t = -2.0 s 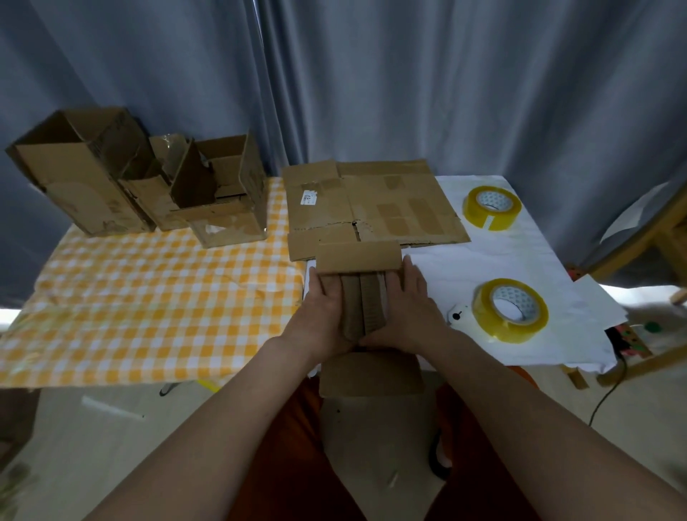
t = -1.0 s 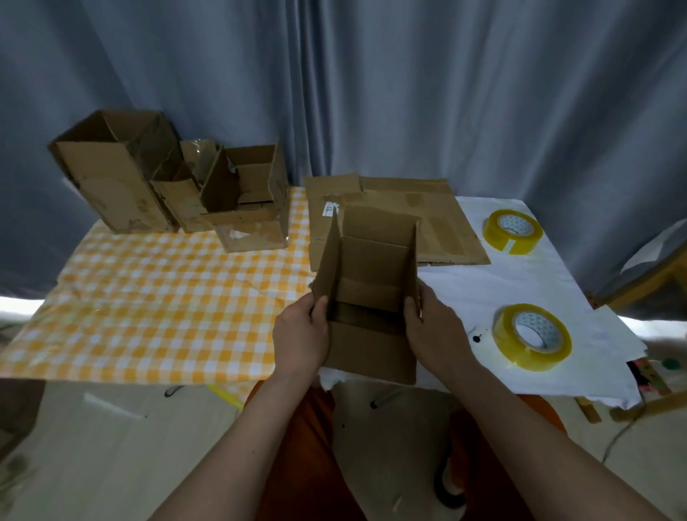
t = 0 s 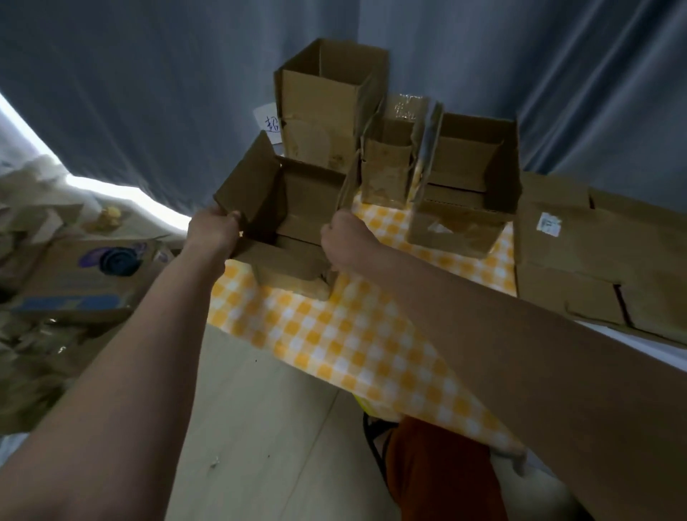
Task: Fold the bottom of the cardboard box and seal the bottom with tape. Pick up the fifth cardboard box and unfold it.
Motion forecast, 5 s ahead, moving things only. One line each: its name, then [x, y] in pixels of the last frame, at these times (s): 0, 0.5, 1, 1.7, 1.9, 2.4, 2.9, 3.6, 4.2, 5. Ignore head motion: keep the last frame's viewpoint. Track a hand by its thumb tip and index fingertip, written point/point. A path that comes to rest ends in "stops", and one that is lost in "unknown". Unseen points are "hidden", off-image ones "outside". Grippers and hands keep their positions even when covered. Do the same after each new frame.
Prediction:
large cardboard box with white shipping label: [612, 258] [612, 258] [611, 266] [633, 242] outside outside outside [659, 369] [652, 403] [649, 407]
left hand: [238, 216]/[242, 217] [470, 254]/[459, 234] [588, 323]/[587, 324] outside outside outside outside outside outside [675, 481]/outside
right hand: [323, 241]/[334, 260] [478, 326]/[484, 297] outside outside outside outside outside outside outside outside

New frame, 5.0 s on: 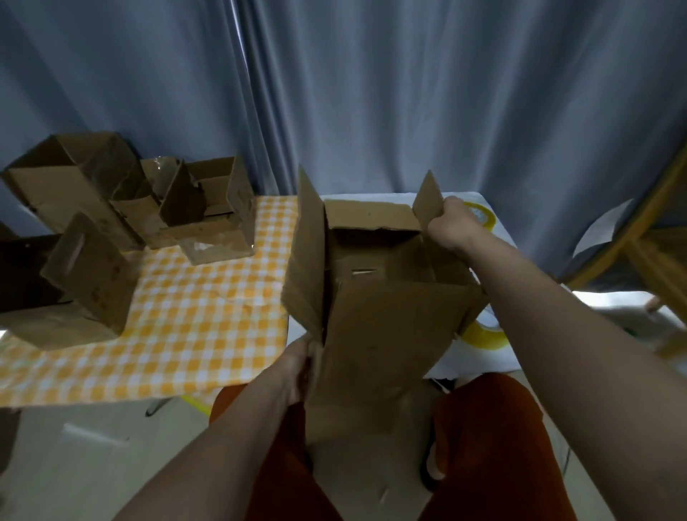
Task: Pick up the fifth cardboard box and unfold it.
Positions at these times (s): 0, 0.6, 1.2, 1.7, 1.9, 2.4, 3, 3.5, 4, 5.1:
large cardboard box with white shipping label: [381, 306] [374, 310] [364, 310] [364, 308] [363, 308] [359, 305] [362, 306] [372, 299] [369, 299] [355, 313]
left hand: [324, 335]/[329, 359] [250, 247]/[258, 252] [328, 352]/[329, 255] [310, 344]/[324, 258] [330, 355]/[313, 260] [334, 325]/[310, 274] [290, 307]/[239, 256] [357, 336]/[353, 287] [362, 339]/[353, 297] [340, 245]/[325, 214]
right hand: [430, 222]/[436, 211] [416, 240]/[425, 219] [427, 239]/[425, 224] [431, 243]/[425, 230] [429, 243]/[427, 211] [394, 289]/[402, 257] [386, 325]/[359, 237] [385, 319]/[362, 250] [438, 229]/[426, 229] [437, 307]/[414, 318]

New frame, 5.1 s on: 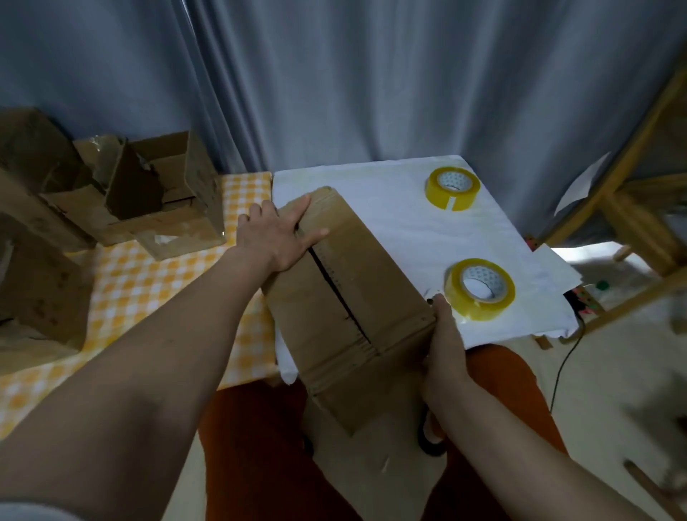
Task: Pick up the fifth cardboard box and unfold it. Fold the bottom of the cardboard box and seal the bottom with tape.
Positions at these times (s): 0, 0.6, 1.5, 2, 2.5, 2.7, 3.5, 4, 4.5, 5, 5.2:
large cardboard box with white shipping label: [349, 301] [317, 258] [290, 228] [341, 252] [351, 262] [347, 265] [347, 259] [351, 261] [353, 264] [353, 272] [353, 272]
yellow packing tape roll: [480, 289] [480, 289] [480, 289] [480, 289] [480, 289] [480, 289] [480, 289] [496, 283] [521, 230] [432, 200] [409, 207]
left hand: [325, 226]/[304, 191] [247, 223]/[204, 205] [211, 213]/[183, 202] [275, 222]/[240, 196] [290, 253]/[254, 222] [281, 246]/[251, 219] [376, 290]/[362, 223] [376, 292]/[368, 226] [386, 294]/[362, 220] [391, 238]/[352, 179] [373, 227]/[353, 187]
right hand: [438, 288]/[412, 300] [399, 192]/[391, 206] [371, 212]/[359, 226] [434, 236]/[404, 252] [418, 223]/[419, 202] [414, 229]/[418, 205] [437, 225]/[428, 218] [475, 300]/[470, 290] [490, 253]/[488, 236] [419, 231]/[411, 205] [408, 235]/[398, 214]

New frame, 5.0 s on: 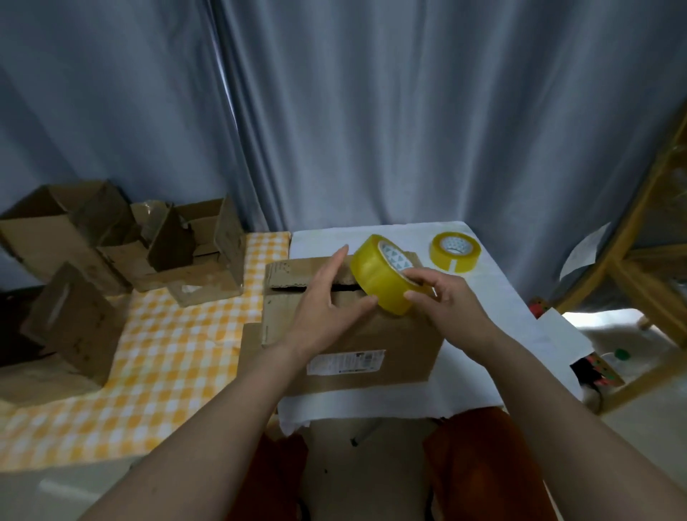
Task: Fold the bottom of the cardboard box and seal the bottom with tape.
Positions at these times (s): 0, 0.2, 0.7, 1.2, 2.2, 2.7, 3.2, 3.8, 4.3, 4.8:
yellow packing tape roll: [384, 274] [377, 277] [362, 289] [340, 283] [334, 271] [352, 268] [350, 267] [347, 268] [343, 271] [344, 276]
left hand: [378, 297]/[348, 247] [364, 288]/[350, 253] [357, 307]/[323, 269] [312, 265]/[335, 274] [329, 270]/[336, 253] [356, 291]/[340, 239] [351, 293]/[334, 252] [357, 294]/[340, 262] [357, 300]/[342, 272] [358, 306]/[342, 279]
right hand: [404, 292]/[397, 270] [394, 296]/[386, 276] [373, 303]/[367, 283] [354, 302]/[353, 287] [345, 273]/[340, 268] [356, 234]/[346, 251] [343, 266]/[340, 248] [348, 253]/[338, 256] [349, 279]/[344, 270] [352, 287]/[346, 278]

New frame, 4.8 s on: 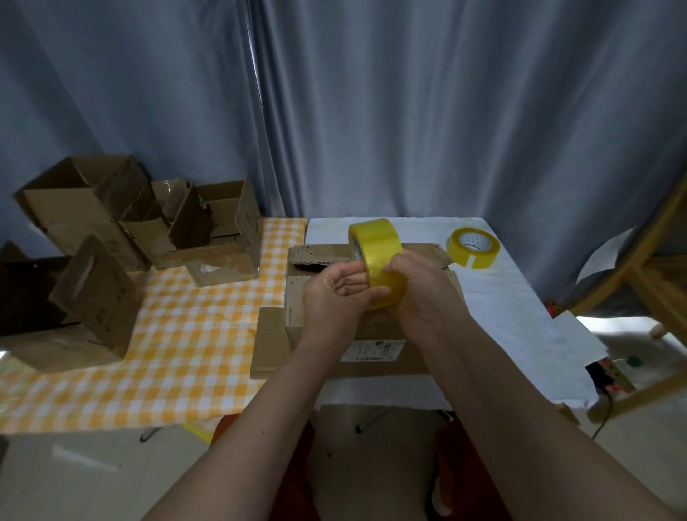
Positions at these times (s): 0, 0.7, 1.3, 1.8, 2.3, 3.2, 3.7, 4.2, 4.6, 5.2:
yellow packing tape roll: [377, 263] [372, 277] [370, 279] [370, 279] [367, 279] [360, 276] [360, 276] [360, 280] stops
left hand: [389, 295]/[374, 267] [378, 293]/[367, 271] [377, 300]/[366, 275] [376, 292]/[358, 254] [371, 292]/[358, 257] [364, 279]/[367, 268] [362, 283]/[361, 274] [355, 301]/[355, 287] [355, 311]/[355, 302] [359, 312]/[359, 305]
right hand: [383, 275]/[379, 265] [380, 277]/[378, 264] [372, 267]/[377, 271] [376, 276]/[377, 271] [370, 270]/[371, 265] [402, 254]/[378, 243] [376, 262]/[380, 259] [361, 275]/[362, 274] [363, 271]/[363, 285] [373, 285]/[365, 291]

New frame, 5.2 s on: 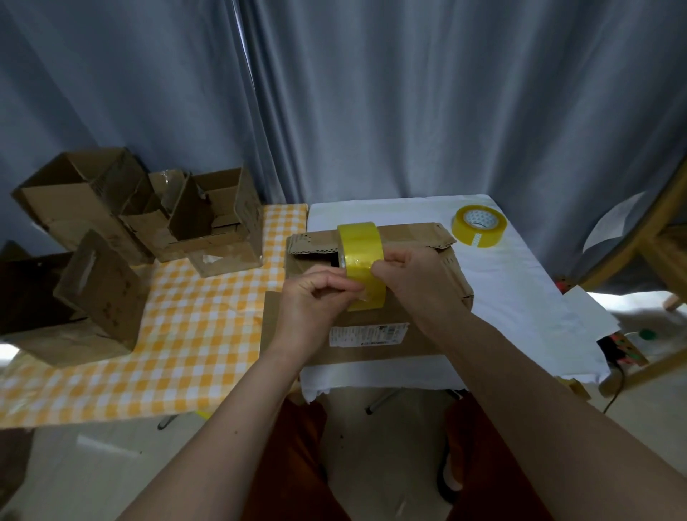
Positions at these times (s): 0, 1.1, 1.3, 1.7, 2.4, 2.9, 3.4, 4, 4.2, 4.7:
right hand: [374, 266]/[366, 273] [364, 253]/[355, 262] [371, 256]/[365, 275] [374, 264]/[365, 275] [374, 267]/[377, 281] [368, 257]/[354, 260] [375, 262]/[364, 271] [377, 264]/[363, 268] [382, 269]/[366, 252] [388, 257]/[388, 261]

